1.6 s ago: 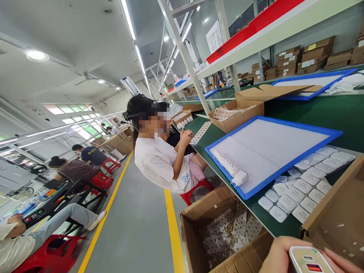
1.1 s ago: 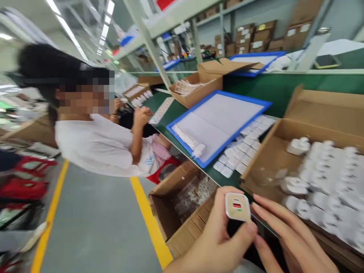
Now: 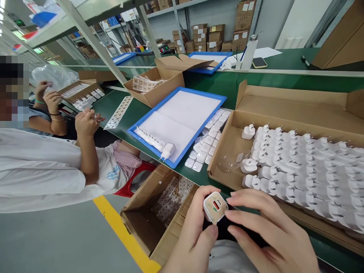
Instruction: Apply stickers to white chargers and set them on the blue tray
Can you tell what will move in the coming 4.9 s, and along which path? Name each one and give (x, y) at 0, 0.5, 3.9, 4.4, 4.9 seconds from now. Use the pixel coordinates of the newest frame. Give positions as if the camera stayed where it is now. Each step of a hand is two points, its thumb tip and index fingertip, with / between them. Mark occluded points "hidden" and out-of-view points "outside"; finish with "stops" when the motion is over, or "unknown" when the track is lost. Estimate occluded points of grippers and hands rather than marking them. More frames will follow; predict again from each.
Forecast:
white USB charger: (215, 207) (216, 207) (223, 207) (228, 209) (231, 215)
brown adhesive backing paper: (215, 206) (217, 204) (224, 206) (229, 207) (238, 210)
left hand: (218, 220)/(218, 194) (217, 216)/(223, 195) (229, 212)/(233, 198) (234, 219)/(237, 198) (238, 230)/(238, 202)
right hand: (236, 217)/(224, 217) (233, 214)/(222, 219) (237, 215)/(230, 223) (242, 211)/(240, 224) (251, 204)/(253, 223)

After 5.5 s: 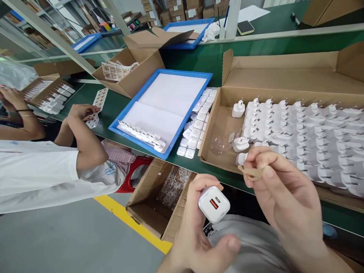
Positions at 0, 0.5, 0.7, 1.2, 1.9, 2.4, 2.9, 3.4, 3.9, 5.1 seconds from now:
white USB charger: (214, 205) (210, 208) (211, 210) (156, 180) (165, 188) (231, 217) (251, 214) (252, 218) (242, 210) (154, 193)
brown adhesive backing paper: (252, 172) (221, 173) (218, 176) hidden hidden hidden hidden hidden hidden hidden
clear plastic film: (221, 144) (221, 144) (221, 144) (221, 144) (221, 144) (266, 169) (276, 179) (230, 170) (246, 172) hidden
white charger faceplate sticker: hidden hidden hidden hidden hidden (260, 197) (279, 205) (267, 185) (258, 190) (269, 206)
left hand: (235, 235)/(220, 187) (227, 230)/(217, 186) (226, 229)/(218, 186) (162, 170)/(163, 173) (171, 185)/(169, 180) outside/(256, 214) (277, 261)/(265, 192) (294, 264)/(267, 188) (271, 233)/(252, 182) (156, 183)/(158, 185)
right hand: (258, 162)/(253, 175) (234, 172)/(229, 181) (230, 171)/(226, 182) (272, 186)/(264, 182) (231, 154)/(230, 150) (276, 147)/(281, 159) (287, 159)/(282, 161) (271, 189)/(264, 180) (279, 194)/(265, 192) (271, 202)/(272, 201)

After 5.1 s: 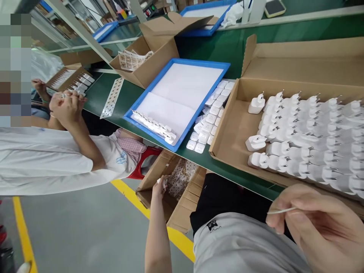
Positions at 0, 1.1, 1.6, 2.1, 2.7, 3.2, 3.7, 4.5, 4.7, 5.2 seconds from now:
white USB charger: (161, 182) (165, 179) (165, 181) (196, 200) (236, 202) (239, 206) (244, 217) (250, 218) (256, 221) (260, 219)
white charger faceplate sticker: (283, 211) hidden hidden (273, 202) (269, 201) (280, 207) (283, 204) (276, 223) (270, 224) (266, 223)
left hand: (163, 174)/(164, 175) (169, 173)/(170, 174) (169, 170)/(172, 171) (209, 217)/(198, 188) (255, 210)/(250, 197) (260, 215)/(252, 196) (279, 252)/(266, 215) (273, 235)/(268, 212) (280, 261)/(276, 221) (245, 224)/(278, 221)

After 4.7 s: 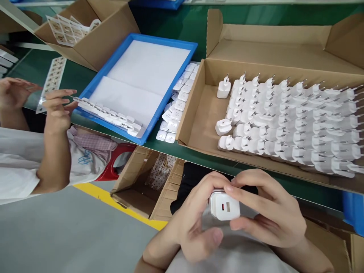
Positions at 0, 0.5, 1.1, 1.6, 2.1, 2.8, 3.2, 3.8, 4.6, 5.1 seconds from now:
white USB charger: (217, 205) (215, 202) (219, 200) (219, 199) (220, 200) (221, 200) (219, 199) (219, 195) (217, 195) (215, 200)
white charger faceplate sticker: (227, 206) (224, 206) (224, 206) (224, 206) (223, 207) (223, 210) (221, 207) (219, 203) (216, 201) (218, 204)
left hand: (235, 238)/(235, 201) (199, 214)/(237, 200) (221, 204)/(235, 201) (224, 211)/(234, 201) (221, 209)/(234, 202) (219, 210)/(236, 203) (219, 207)/(235, 203) (222, 200)/(230, 199) (228, 193)/(228, 197) (228, 211)/(230, 200)
right hand: (235, 219)/(220, 187) (234, 216)/(219, 187) (235, 215)/(219, 187) (234, 212)/(220, 192) (233, 216)/(220, 190) (232, 217)/(230, 208) (231, 216)/(228, 206) (226, 213)/(231, 193) (221, 204)/(217, 184) (221, 208)/(217, 191)

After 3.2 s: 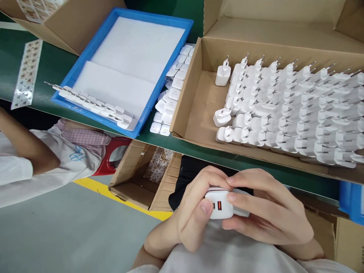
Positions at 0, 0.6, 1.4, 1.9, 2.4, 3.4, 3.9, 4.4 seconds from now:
white USB charger: (218, 202) (217, 198) (214, 197) (215, 201) (211, 199) (185, 208) (235, 125) (229, 102)
white charger faceplate sticker: (219, 205) (217, 200) (214, 198) (216, 202) (212, 199) (188, 205) (227, 125) hidden
left hand: (218, 206)/(234, 199) (220, 198)/(229, 195) (227, 189)/(227, 193) (227, 209)/(228, 196) (203, 188)/(220, 194) (190, 193)/(202, 194) (134, 190)/(170, 147) (111, 154)/(98, 147)
right hand: (230, 215)/(226, 203) (225, 210)/(230, 189) (219, 200)/(215, 180) (219, 204)/(215, 187) (214, 208)/(206, 195) (209, 195)/(191, 178) (232, 125)/(217, 101) (206, 95)/(213, 90)

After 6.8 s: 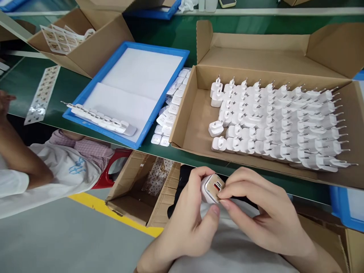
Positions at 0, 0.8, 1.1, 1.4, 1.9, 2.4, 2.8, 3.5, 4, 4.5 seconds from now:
white USB charger: (212, 190) (213, 188) (213, 189) (213, 189) (210, 190) (213, 194) (209, 222) (128, 183) (164, 147) (157, 142)
left hand: (219, 199)/(219, 178) (221, 198)/(223, 183) (224, 198)/(223, 184) (221, 198)/(222, 187) (216, 199)/(221, 187) (220, 208)/(222, 186) (225, 246)/(225, 200) (137, 168)/(136, 179) (173, 141)/(174, 140) (161, 134)/(168, 134)
right hand: (226, 198)/(221, 205) (225, 193)/(222, 201) (224, 194)/(222, 204) (224, 194)/(222, 205) (221, 195)/(221, 206) (228, 182)/(232, 197) (221, 182)/(227, 197) unknown

